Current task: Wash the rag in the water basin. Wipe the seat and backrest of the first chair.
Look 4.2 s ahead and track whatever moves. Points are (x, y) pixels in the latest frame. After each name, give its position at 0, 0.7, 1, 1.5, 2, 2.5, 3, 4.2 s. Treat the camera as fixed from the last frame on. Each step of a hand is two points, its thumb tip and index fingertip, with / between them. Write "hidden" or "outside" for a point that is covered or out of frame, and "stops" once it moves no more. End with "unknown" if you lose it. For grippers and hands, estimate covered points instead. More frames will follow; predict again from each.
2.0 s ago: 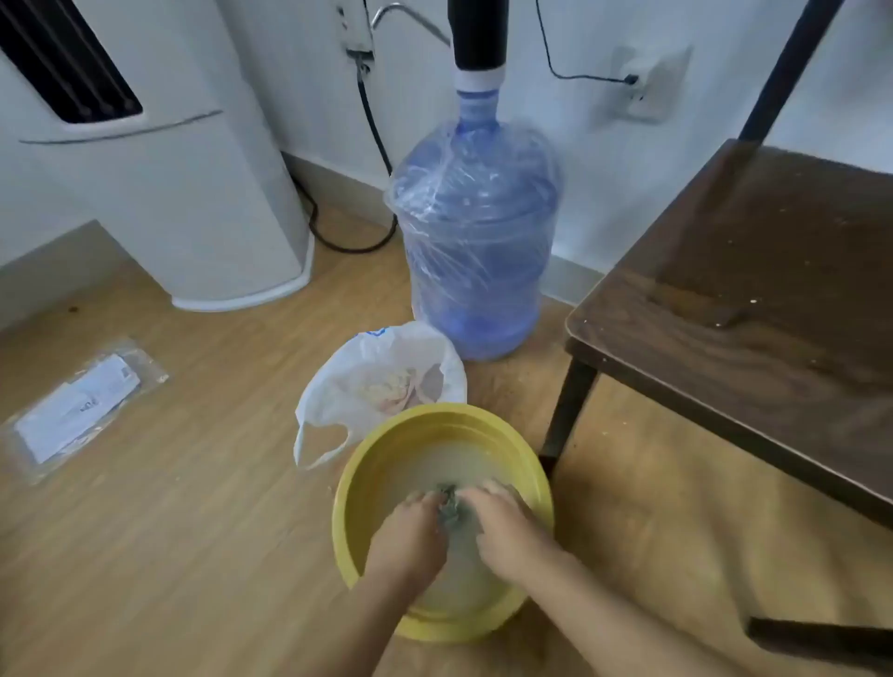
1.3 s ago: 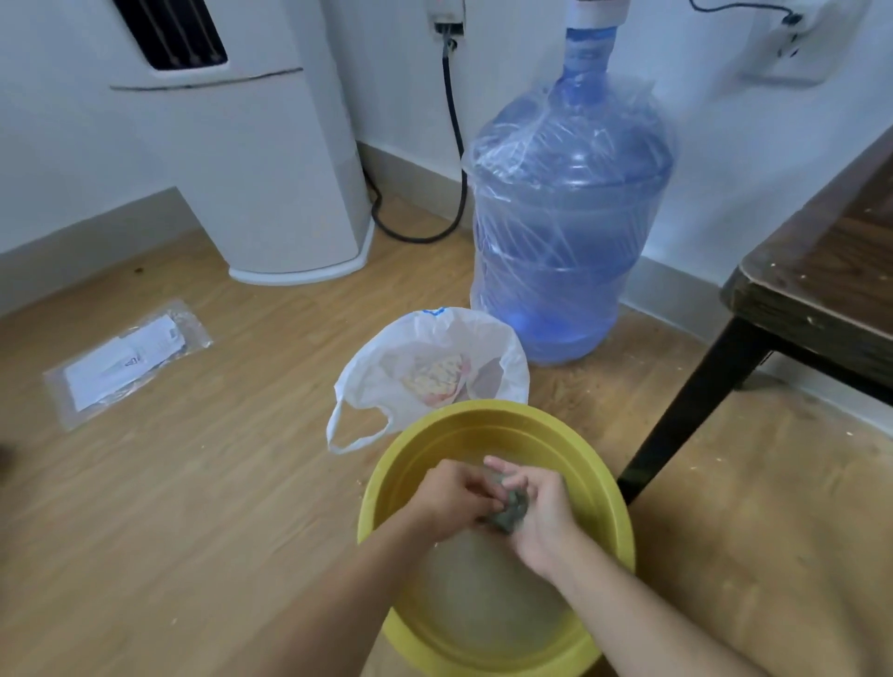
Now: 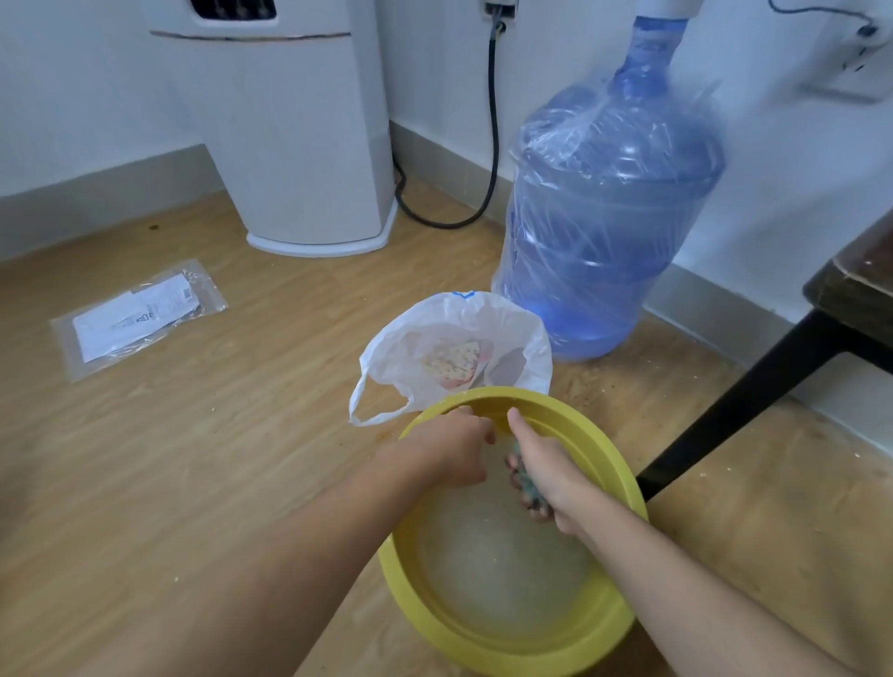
small green rag: (525, 482) outside outside outside outside hidden outside outside
left hand: (477, 469)/(493, 434) outside outside (874, 215)/outside outside outside outside outside
right hand: (513, 413)/(511, 462) outside outside outside outside unknown

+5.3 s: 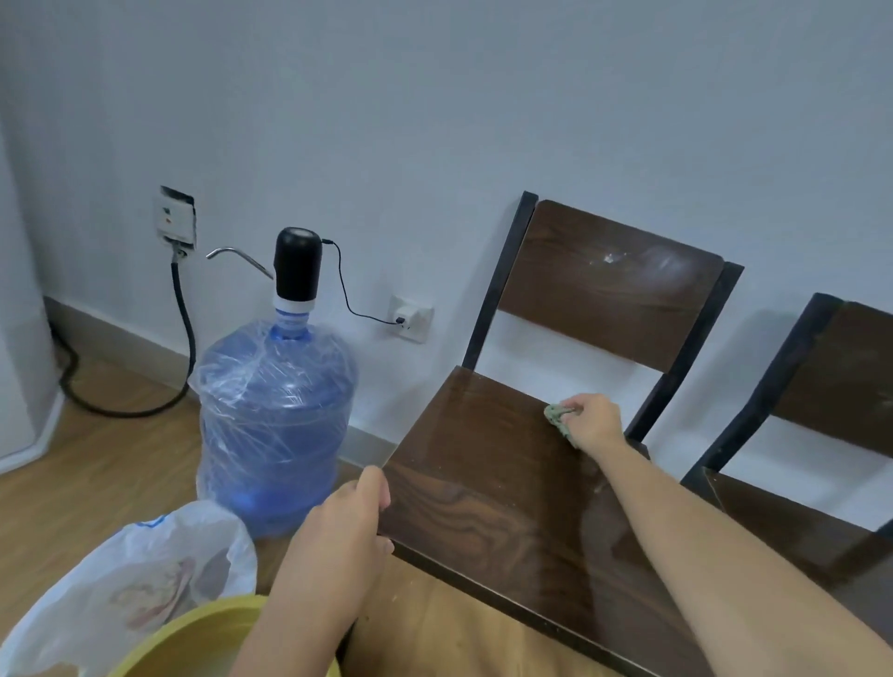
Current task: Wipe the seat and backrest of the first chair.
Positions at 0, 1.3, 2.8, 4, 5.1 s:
small green rag: (560, 417) (608, 477) (580, 537) (422, 440) (599, 482)
left hand: (391, 528)/(386, 500) (394, 540)/(391, 506) (387, 535)/(388, 496) (391, 541)/(377, 486) (392, 485)/(425, 461)
right hand: (573, 414)/(560, 410) (599, 472)/(597, 462) (593, 545)/(579, 522) (427, 439)/(408, 424) (614, 480)/(594, 464)

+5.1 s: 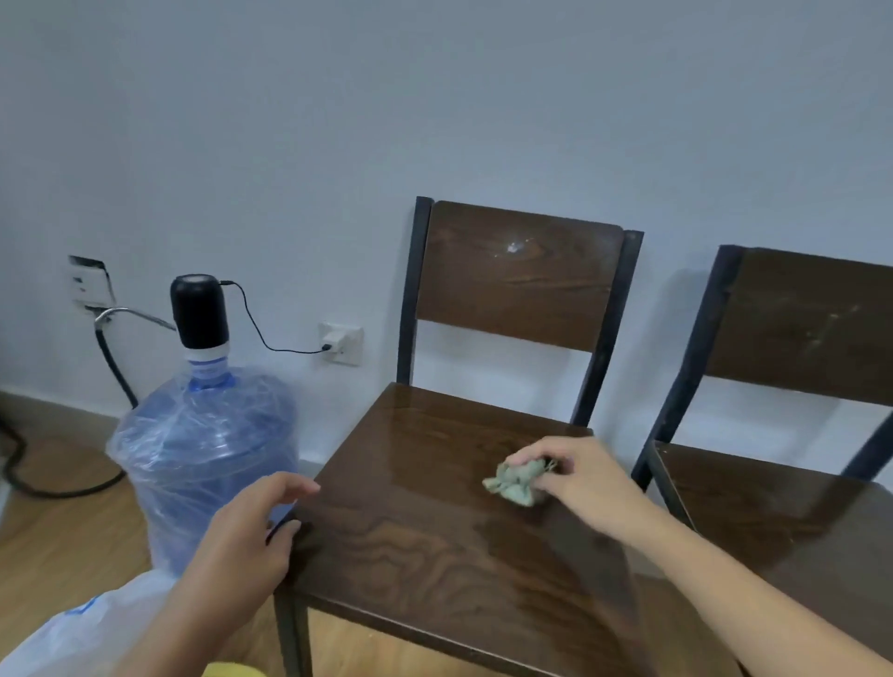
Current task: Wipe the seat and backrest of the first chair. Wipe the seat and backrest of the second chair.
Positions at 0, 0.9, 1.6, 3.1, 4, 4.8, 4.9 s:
small green rag: (516, 482) (518, 242) (518, 220) (565, 245) (712, 416) (870, 489) (818, 470)
left hand: (295, 527)/(321, 495) (404, 282)/(406, 265) (409, 285)/(410, 285) (408, 288)/(414, 293) (495, 365)/(488, 357) (669, 491)/(673, 469) (667, 490)/(671, 467)
right hand: (533, 477)/(508, 464) (541, 262)/(528, 244) (531, 235)/(523, 215) (585, 258)/(573, 251) (719, 430)/(703, 406) (875, 502)/(853, 497) (825, 477)/(804, 475)

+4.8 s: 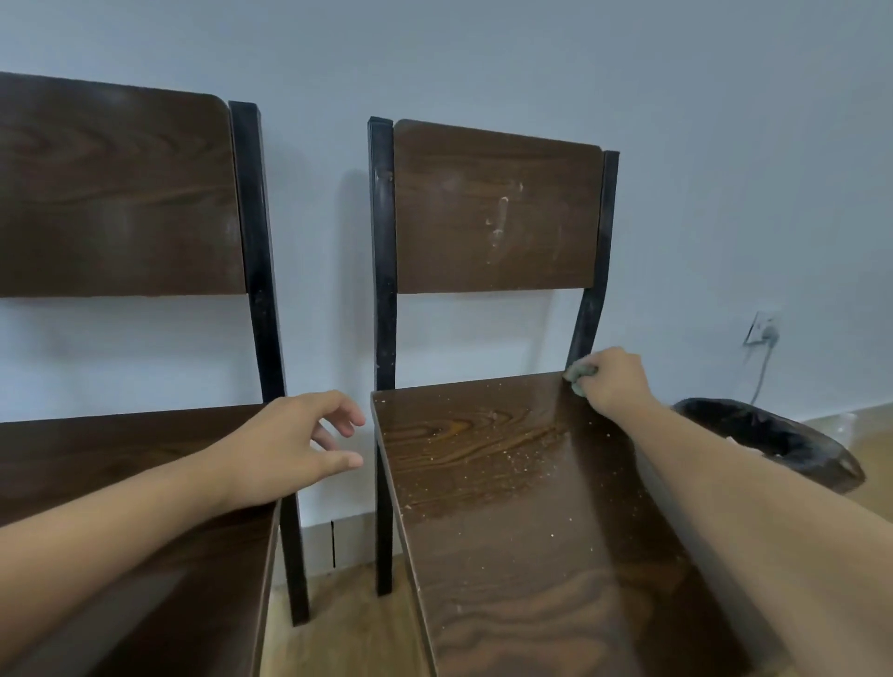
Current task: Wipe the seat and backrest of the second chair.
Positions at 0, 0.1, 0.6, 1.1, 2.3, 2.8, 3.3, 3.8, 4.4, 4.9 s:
small green rag: (579, 374) (537, 371) (466, 437) outside (682, 429) (571, 511) (543, 463) (401, 386) (392, 402) (447, 605)
left hand: (365, 453)/(369, 421) (365, 452)/(367, 419) (374, 478)/(376, 423) (386, 575)/(400, 483) (401, 569)/(417, 504) (398, 588)/(420, 515) (388, 625)/(411, 539) (360, 567)/(380, 509) (363, 573)/(390, 521) (356, 594)/(387, 548)
right hand: (586, 385)/(568, 387) (545, 376)/(527, 380) (483, 433)/(446, 427) outside (677, 430)/(659, 415) (584, 511)/(553, 499) (538, 461)/(513, 425) (405, 389)/(400, 376) (421, 396)/(374, 397) (495, 575)/(424, 609)

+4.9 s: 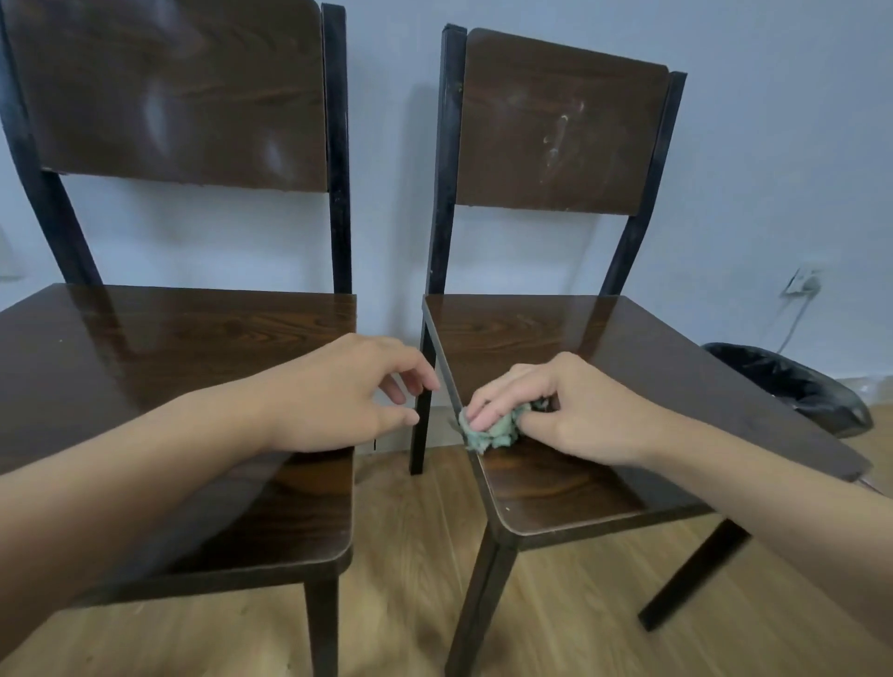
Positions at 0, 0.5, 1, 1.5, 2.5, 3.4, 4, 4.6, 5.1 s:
small green rag: (491, 429) (574, 334) (512, 348) (704, 417) (782, 388) (673, 365) (509, 517) (537, 285) (523, 162)
left hand: (426, 411)/(448, 385) (448, 419)/(471, 380) (442, 428)/(469, 384) (483, 496)/(507, 435) (469, 490)/(483, 441) (480, 494)/(487, 448) (448, 445)/(487, 410) (444, 231)/(444, 213) (440, 155)/(445, 146)
right hand: (528, 416)/(475, 427) (591, 328)/(557, 316) (527, 341)/(495, 334) (735, 421)/(692, 399) (815, 395)/(778, 365) (705, 372)/(682, 342) (542, 513)/(485, 489) (551, 279)/(539, 261) (535, 182)/(529, 154)

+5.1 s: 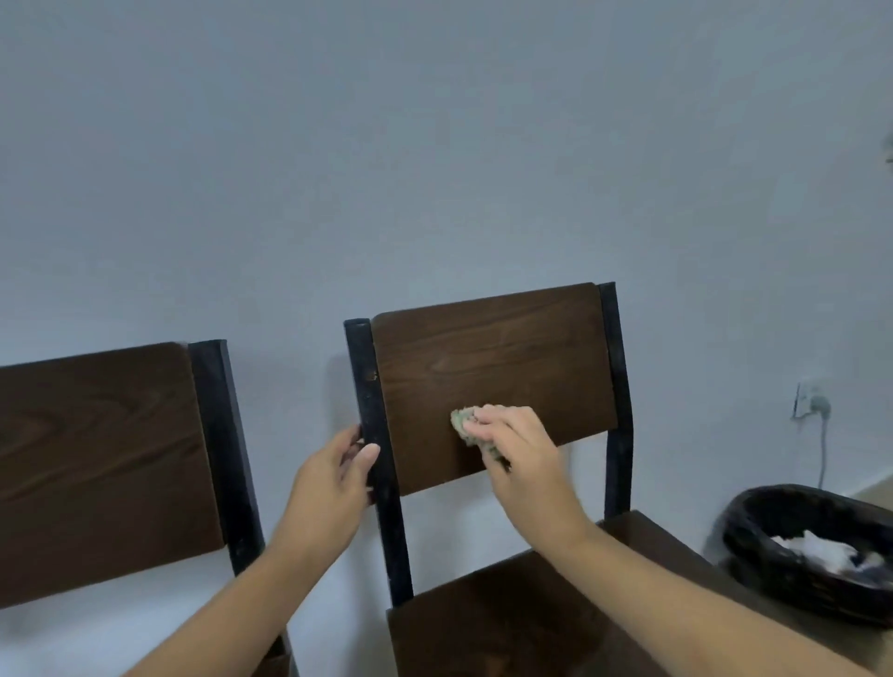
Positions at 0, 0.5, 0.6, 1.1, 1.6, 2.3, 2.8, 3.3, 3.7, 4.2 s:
small green rag: (469, 426) (455, 320) (408, 308) (352, 387) (410, 455) (590, 405) (608, 373) (515, 383) (397, 381) (336, 590)
left hand: (368, 446)/(374, 422) (372, 446)/(391, 446) (371, 449)/(386, 449) (368, 449)/(390, 456) (369, 445)/(388, 460) (371, 446)/(384, 466) (373, 449)/(381, 471) (374, 448)/(386, 468) (373, 452)/(385, 474) (303, 545)/(319, 515)
right hand: (489, 444)/(473, 419) (466, 337)/(459, 315) (426, 321)/(417, 301) (377, 406)/(358, 389) (436, 474)/(416, 457) (592, 419)/(586, 404) (625, 375)/(613, 365) (524, 396)/(518, 383) (418, 389)/(410, 379) (349, 564)/(325, 554)

